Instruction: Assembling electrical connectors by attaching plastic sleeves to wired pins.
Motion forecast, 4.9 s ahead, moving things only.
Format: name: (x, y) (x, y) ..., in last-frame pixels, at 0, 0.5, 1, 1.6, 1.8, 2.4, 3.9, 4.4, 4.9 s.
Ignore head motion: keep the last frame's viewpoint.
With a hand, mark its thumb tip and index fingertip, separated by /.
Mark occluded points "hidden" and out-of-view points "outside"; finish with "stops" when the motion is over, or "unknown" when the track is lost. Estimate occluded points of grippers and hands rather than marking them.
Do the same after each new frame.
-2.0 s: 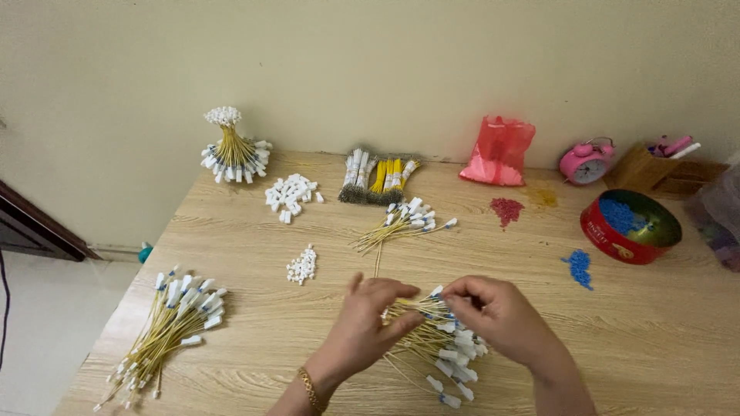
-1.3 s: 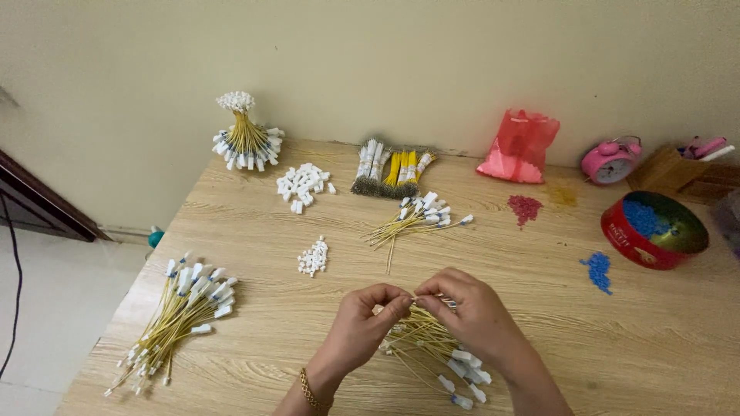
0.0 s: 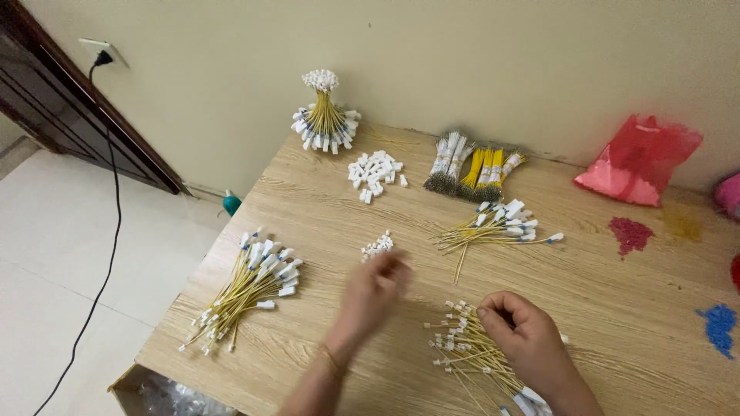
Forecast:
yellow wire with white sleeve: (480, 311) (475, 307) (485, 312) (492, 325) (492, 326) (491, 327) hidden hidden hidden
yellow wire with white sleeve: (523, 242) (523, 242) (523, 242) (523, 242) (523, 242) (523, 242) (545, 329) (491, 329) (485, 319)
small white plastic connector: hidden hidden (427, 287) (473, 318) (473, 319) (478, 322) hidden hidden hidden
left hand: (406, 273)/(408, 261) (367, 257)/(365, 252) (422, 288)/(425, 288) (463, 316)/(473, 313) (462, 316)/(473, 315) (465, 317)/(476, 317) (535, 334)/(535, 325) (482, 333)/(479, 332) (474, 324)/(480, 322)
right hand: (481, 316)/(481, 319) (477, 311)/(476, 313) (487, 317)/(486, 324) (497, 330)/(497, 334) (495, 332)/(497, 336) (494, 330)/(499, 335) (562, 344)/(561, 333) (493, 340)/(495, 329) (491, 321)/(486, 320)

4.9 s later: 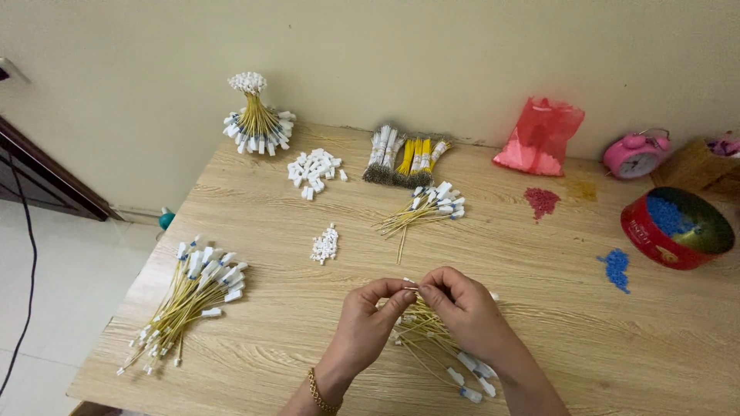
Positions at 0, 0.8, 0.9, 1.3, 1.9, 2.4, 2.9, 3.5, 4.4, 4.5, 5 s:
yellow wire with white sleeve: hidden hidden hidden hidden hidden hidden hidden hidden (432, 215) (435, 219) (469, 265)
small white plastic connector: hidden hidden hidden hidden hidden (382, 276) (408, 291) (412, 295) hidden hidden hidden
left hand: (409, 295)/(416, 293) (398, 288)/(407, 287) (399, 290)/(406, 290) (398, 287)/(404, 291) (335, 264)/(325, 264) (378, 283)/(381, 275) (398, 291)/(407, 286) (403, 294)/(411, 290) (393, 283)/(397, 274) (400, 273)/(400, 261) (466, 273)/(464, 269)
right hand: (424, 289)/(421, 290) (421, 293)/(419, 296) (420, 294)/(419, 298) (417, 295)/(417, 295) (409, 292)/(412, 297) (418, 290)/(420, 299) (426, 297)/(429, 302) (423, 297)/(426, 303) (456, 219)/(459, 208) (460, 225)/(462, 218) (491, 274)/(492, 252)

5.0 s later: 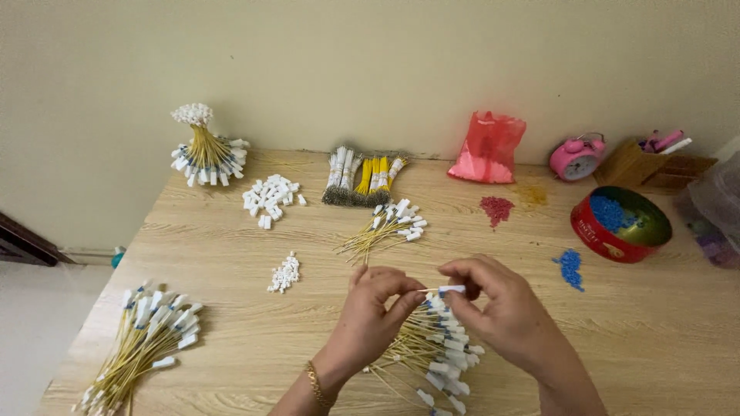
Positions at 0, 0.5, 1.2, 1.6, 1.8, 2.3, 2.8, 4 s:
yellow wire with white sleeve: (423, 290) (388, 317) (382, 317) (373, 322) (369, 319) (375, 294) (387, 295) (382, 317)
left hand: (421, 299)/(420, 294) (381, 321)/(384, 323) (367, 317)/(371, 311) (363, 319)/(365, 323) (360, 314)/(362, 324) (297, 260)/(286, 260) (294, 261)/(282, 255) (363, 316)/(372, 312)
right hand: (445, 298)/(444, 274) (394, 319)/(395, 310) (391, 319)/(390, 316) (384, 327)/(385, 323) (377, 322)/(377, 319) (381, 302)/(380, 302) (391, 299)/(392, 303) (387, 318)/(390, 324)

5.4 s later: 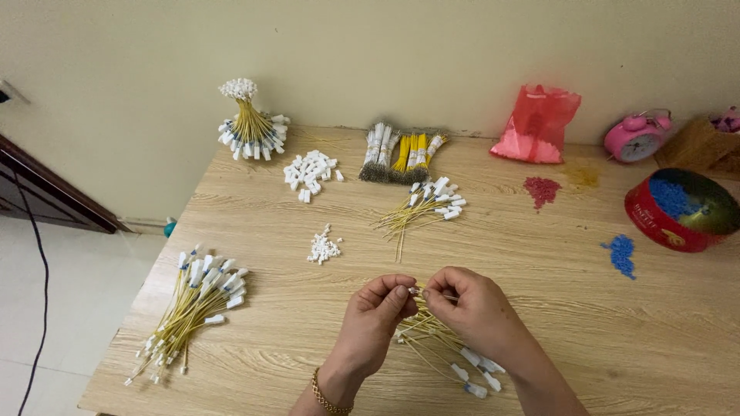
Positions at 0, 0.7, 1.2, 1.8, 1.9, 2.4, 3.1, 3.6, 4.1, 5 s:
yellow wire with white sleeve: (427, 292) (425, 294) (437, 277) (451, 258) stops
yellow wire with white sleeve: hidden hidden hidden (426, 220) (428, 226) (438, 275) (423, 286) (424, 285) (419, 287) (424, 272)
small white plastic connector: (412, 290) (421, 290) (424, 267) (428, 239) stops
left hand: (402, 289)/(413, 283) (406, 292)/(413, 287) (410, 291)/(414, 286) (403, 273)/(403, 264) (408, 267)/(406, 254) (444, 284)/(443, 277) (416, 292)/(421, 293) (415, 292)/(417, 288) (408, 287)/(409, 293) (346, 244)/(342, 242)
right hand: (429, 295)/(431, 299) (427, 295)/(430, 300) (433, 277)/(436, 278) (448, 226)/(450, 220) (454, 232)/(457, 231) (473, 268)/(465, 269) (432, 293)/(432, 283) (434, 290)/(431, 292) (426, 296)/(425, 296) (425, 276)/(423, 281)

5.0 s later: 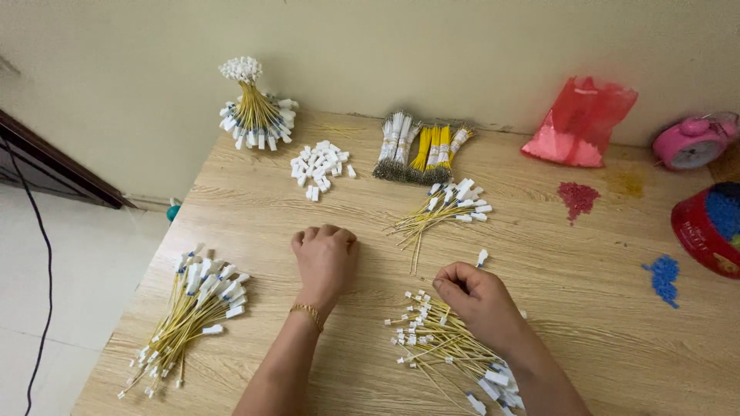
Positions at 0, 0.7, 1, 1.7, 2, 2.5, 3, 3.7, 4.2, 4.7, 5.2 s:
yellow wire with white sleeve: (478, 266) (478, 266) (478, 266) (478, 266) (446, 302) (447, 323) stops
yellow wire with white sleeve: (437, 281) (442, 306) (440, 310) (440, 308) hidden hidden hidden hidden hidden hidden hidden
yellow wire with white sleeve: hidden hidden hidden hidden hidden hidden (415, 218) (453, 279) (429, 303) (437, 296) (439, 298)
small bunch of sleeved yellow wires: (445, 208) (445, 208) (445, 208) (445, 208) (445, 208) (433, 204) (429, 206) (445, 211) stops
left hand: (353, 243)/(349, 241) (413, 306)/(421, 294) (414, 308)/(422, 299) (421, 308)/(425, 300) (409, 308)/(408, 302) (411, 253)/(407, 243) (387, 238)/(388, 227) (432, 280)/(437, 281) (421, 307)/(418, 311) (413, 298)/(421, 292) (415, 301)/(422, 293)
right hand: (438, 286)/(436, 290) (445, 311)/(446, 315) (443, 317)/(446, 319) (438, 312)/(446, 314) (454, 269)/(453, 259) (448, 206)/(444, 203) (444, 206)/(439, 201) (496, 289)/(494, 263) (429, 317)/(430, 302) (444, 303)/(443, 300) (446, 305)/(442, 303)

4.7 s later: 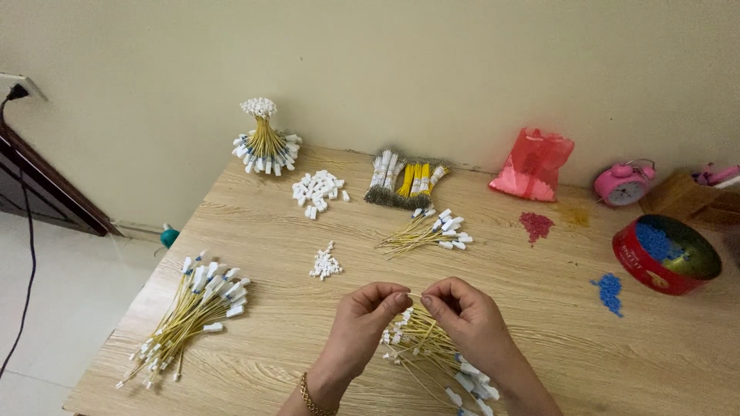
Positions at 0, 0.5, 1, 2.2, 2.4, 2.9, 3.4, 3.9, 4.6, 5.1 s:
small white plastic connector: hidden hidden hidden (388, 265) (409, 293) (414, 295) (414, 297) (417, 298) hidden hidden
left hand: (400, 296)/(407, 293) (402, 298)/(408, 292) (399, 299)/(400, 300) (380, 269)/(388, 264) (398, 286)/(409, 282) (400, 289)/(410, 287) (402, 294)/(413, 289) (406, 295)/(414, 291) (394, 282)/(394, 281) (413, 221)/(403, 220)
right hand: (426, 301)/(425, 301) (427, 303)/(424, 304) (419, 309)/(417, 307) (426, 295)/(426, 301) (430, 301)/(429, 307) (431, 302)/(432, 311) (430, 303)/(434, 311) (428, 303)/(433, 307) (424, 300)/(427, 300) (425, 318)/(426, 311)

